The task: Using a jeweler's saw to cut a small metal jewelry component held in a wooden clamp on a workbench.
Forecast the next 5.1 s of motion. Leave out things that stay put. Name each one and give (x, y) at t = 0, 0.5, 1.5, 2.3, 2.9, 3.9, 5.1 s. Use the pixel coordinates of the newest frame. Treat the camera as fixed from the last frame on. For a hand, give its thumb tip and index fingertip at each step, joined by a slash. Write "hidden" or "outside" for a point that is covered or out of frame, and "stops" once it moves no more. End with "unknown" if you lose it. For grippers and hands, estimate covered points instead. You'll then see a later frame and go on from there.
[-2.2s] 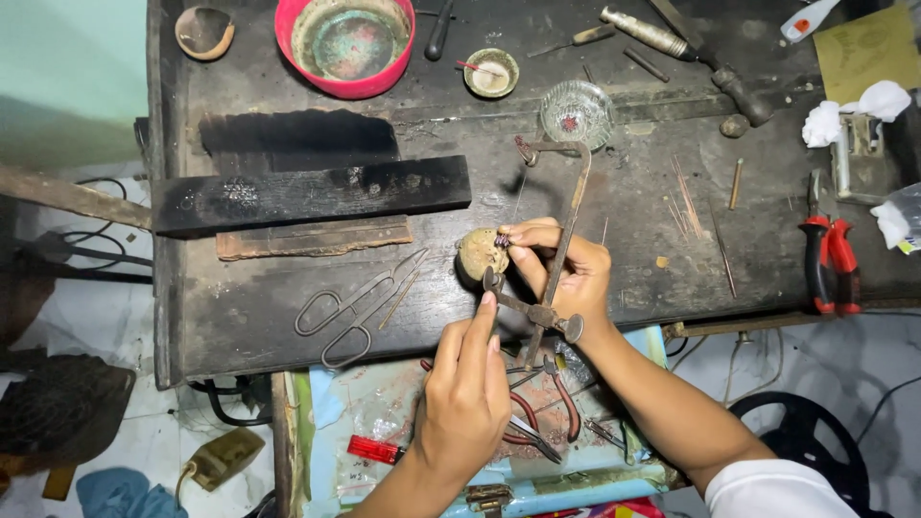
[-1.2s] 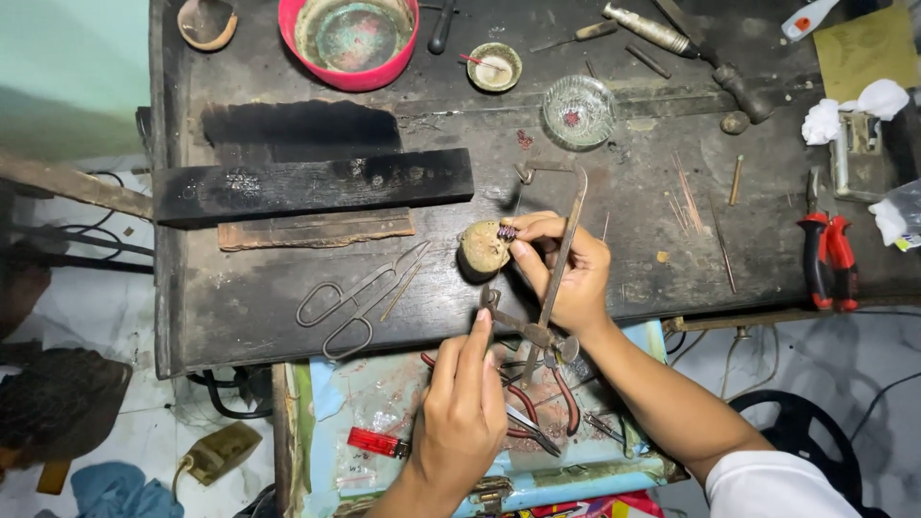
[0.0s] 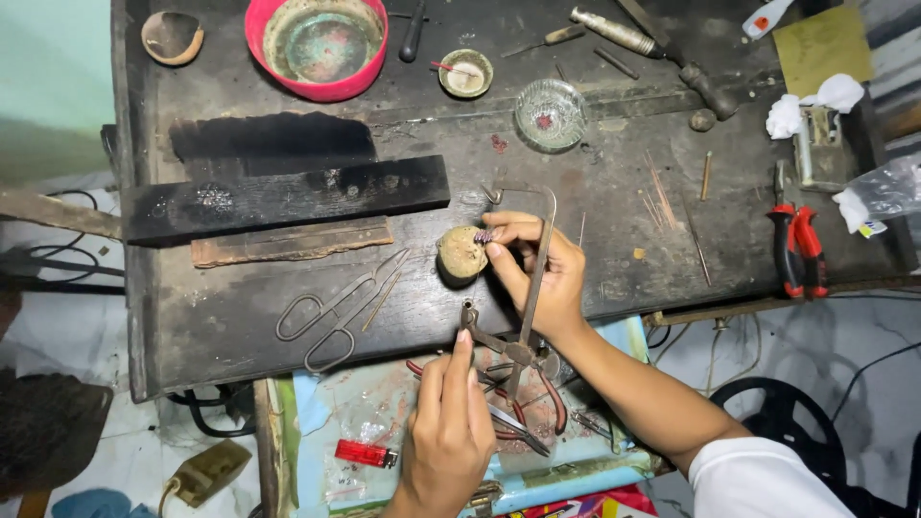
jeweler's saw with metal frame: (535, 288) (539, 280) (540, 276) (533, 308) (541, 279) (487, 296) (458, 273)
left hand: (469, 376)/(464, 337) (471, 363)/(469, 324) (468, 359)/(466, 321) (464, 395)/(459, 358) (473, 357)/(467, 321) (463, 385)/(458, 335) (466, 359)/(470, 325)

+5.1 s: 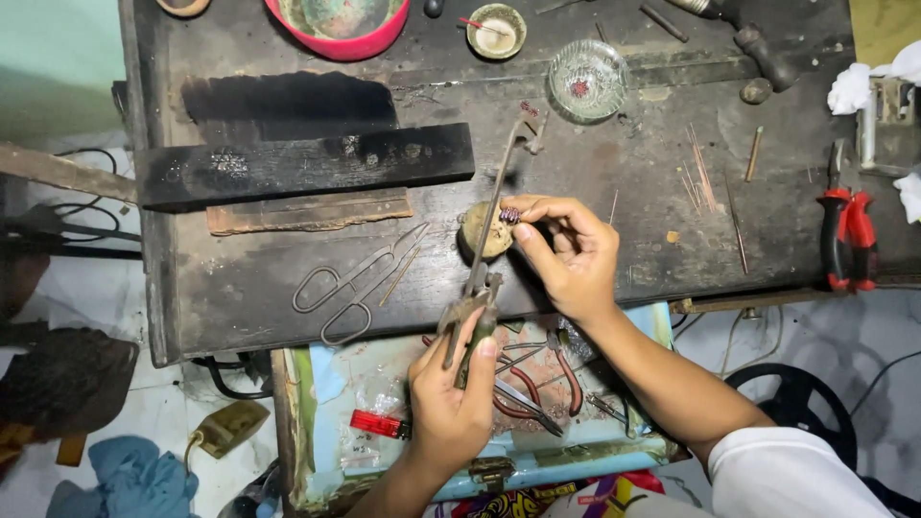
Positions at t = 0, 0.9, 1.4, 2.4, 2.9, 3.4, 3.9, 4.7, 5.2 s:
jeweler's saw with metal frame: (479, 253) (547, 250) (481, 273) (437, 264) (433, 256) (434, 243) (431, 259) (542, 272) (555, 296)
left hand: (485, 343)/(489, 308) (488, 330)/(484, 290) (484, 367)/(491, 341) (473, 369)/(474, 321) (474, 364)/(472, 315) (471, 355)/(471, 309) (471, 370)/(473, 319) (486, 349)/(481, 311) (480, 370)/(477, 335)

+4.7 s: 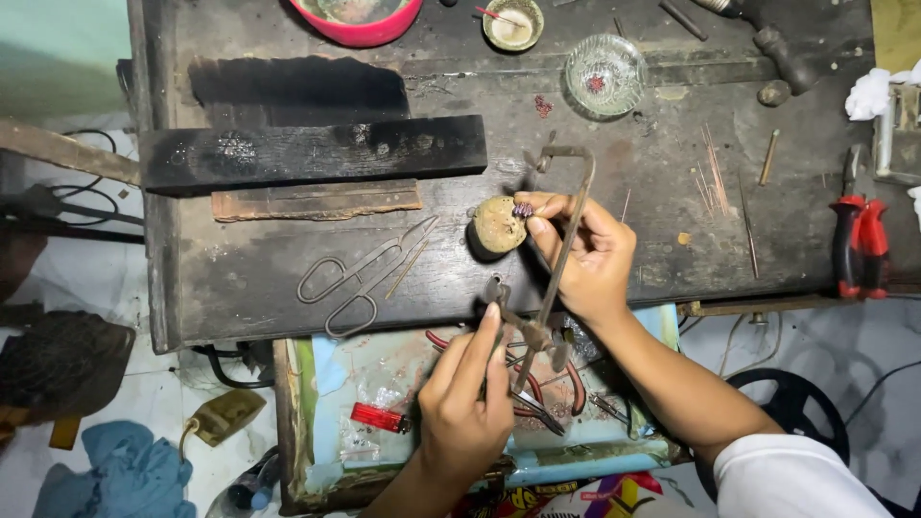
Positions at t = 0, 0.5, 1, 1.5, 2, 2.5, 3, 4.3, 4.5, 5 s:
jeweler's saw with metal frame: (558, 270) (570, 295) (581, 279) (570, 277) (581, 271) (582, 270) (579, 278) (577, 292) (583, 283) (581, 274)
left hand: (497, 347)/(494, 308) (491, 368)/(490, 332) (497, 350)/(500, 315) (496, 358)/(495, 315) (493, 348)/(499, 313) (485, 349)/(500, 314) (483, 357)/(499, 323) (485, 364)/(494, 336) (490, 356)/(498, 324) (491, 348)/(496, 316)

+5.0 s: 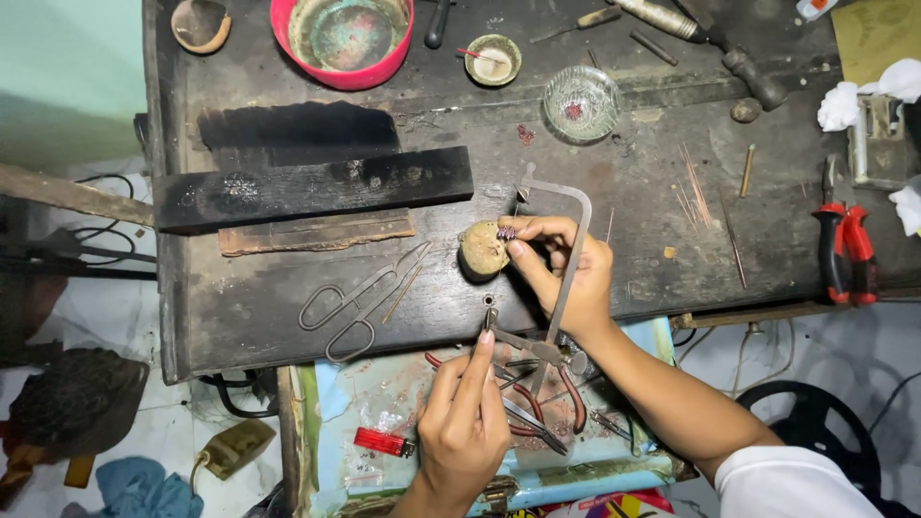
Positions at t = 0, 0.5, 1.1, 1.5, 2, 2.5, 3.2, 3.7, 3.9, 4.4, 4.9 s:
jeweler's saw with metal frame: (564, 294) (564, 291) (473, 301) (437, 270) (432, 284) (364, 210) (415, 218) (423, 215) (426, 214) (433, 215) (436, 215)
small purplish metal jewelry piece: (507, 233) (508, 233) (510, 234) (509, 234) (508, 233) (552, 221) (578, 309) (564, 314) (560, 313) (562, 320) (566, 326)
left hand: (483, 368)/(485, 336) (483, 365)/(485, 333) (480, 386)/(477, 339) (471, 374)/(470, 328) (469, 386)/(466, 339) (447, 330)/(454, 278) (458, 314)/(454, 287) (461, 314)/(461, 287) (463, 314)/(463, 287) stops
right hand: (513, 243)/(522, 239) (514, 242)/(523, 239) (518, 244)/(523, 240) (517, 243)/(522, 240) (517, 244)/(522, 238) (553, 237)/(575, 222) (564, 328)/(618, 309) (552, 332)/(608, 320) (550, 331)/(602, 319) (574, 329)/(569, 308) (578, 343)/(572, 310)

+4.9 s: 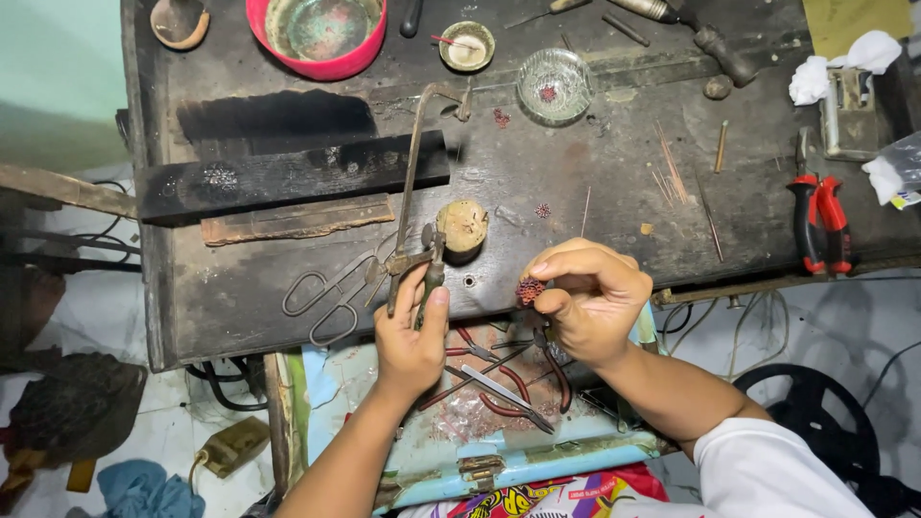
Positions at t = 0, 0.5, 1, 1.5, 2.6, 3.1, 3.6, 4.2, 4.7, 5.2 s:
jeweler's saw with metal frame: (407, 194) (407, 195) (408, 195) (409, 197) (493, 232) (519, 235) (521, 234) (532, 237) stops
small purplish metal jewelry piece: (530, 291) (521, 288) (517, 295) (511, 297) (479, 214) stops
left hand: (444, 294)/(443, 268) (444, 292)/(442, 267) (442, 287)/(439, 262) (440, 287)/(437, 261) (453, 314)/(448, 276) (462, 321)/(458, 282) (461, 320)/(457, 281) (466, 325)/(463, 284) stops
right hand: (539, 304)/(538, 277) (526, 305)/(532, 283) (520, 315)/(526, 292) (510, 317)/(521, 299) (479, 218)/(490, 212) (483, 221)/(489, 213) stops

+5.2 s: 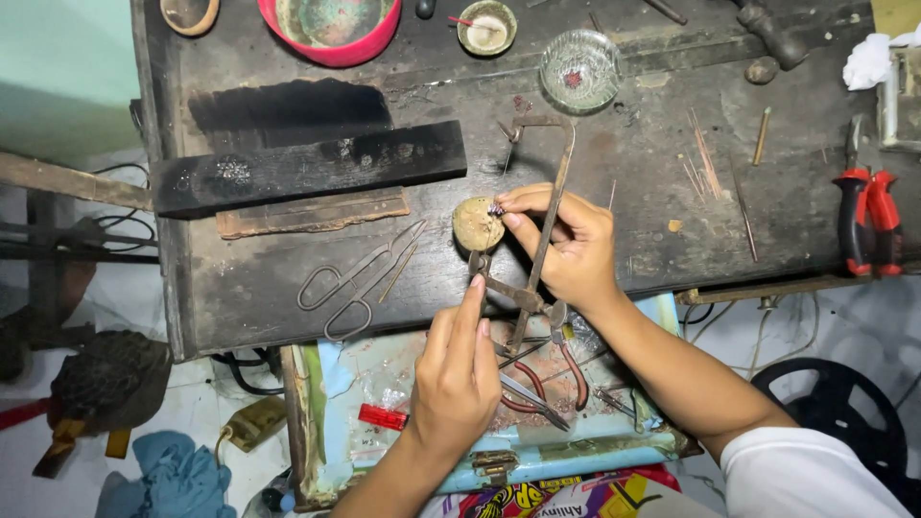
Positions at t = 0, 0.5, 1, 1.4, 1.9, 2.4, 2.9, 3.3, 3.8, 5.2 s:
jeweler's saw with metal frame: (545, 240) (555, 232) (553, 229) (553, 218) (546, 248) (547, 238) (542, 278) (544, 276) (553, 241) (533, 263)
left hand: (482, 328)/(479, 283) (492, 332)/(487, 283) (489, 329)/(486, 285) (490, 321)/(488, 277) (486, 352)/(484, 306) (487, 331)/(483, 290) (477, 375)/(473, 332) (481, 371)/(473, 328) (487, 335)/(485, 293) (482, 351)/(475, 310)

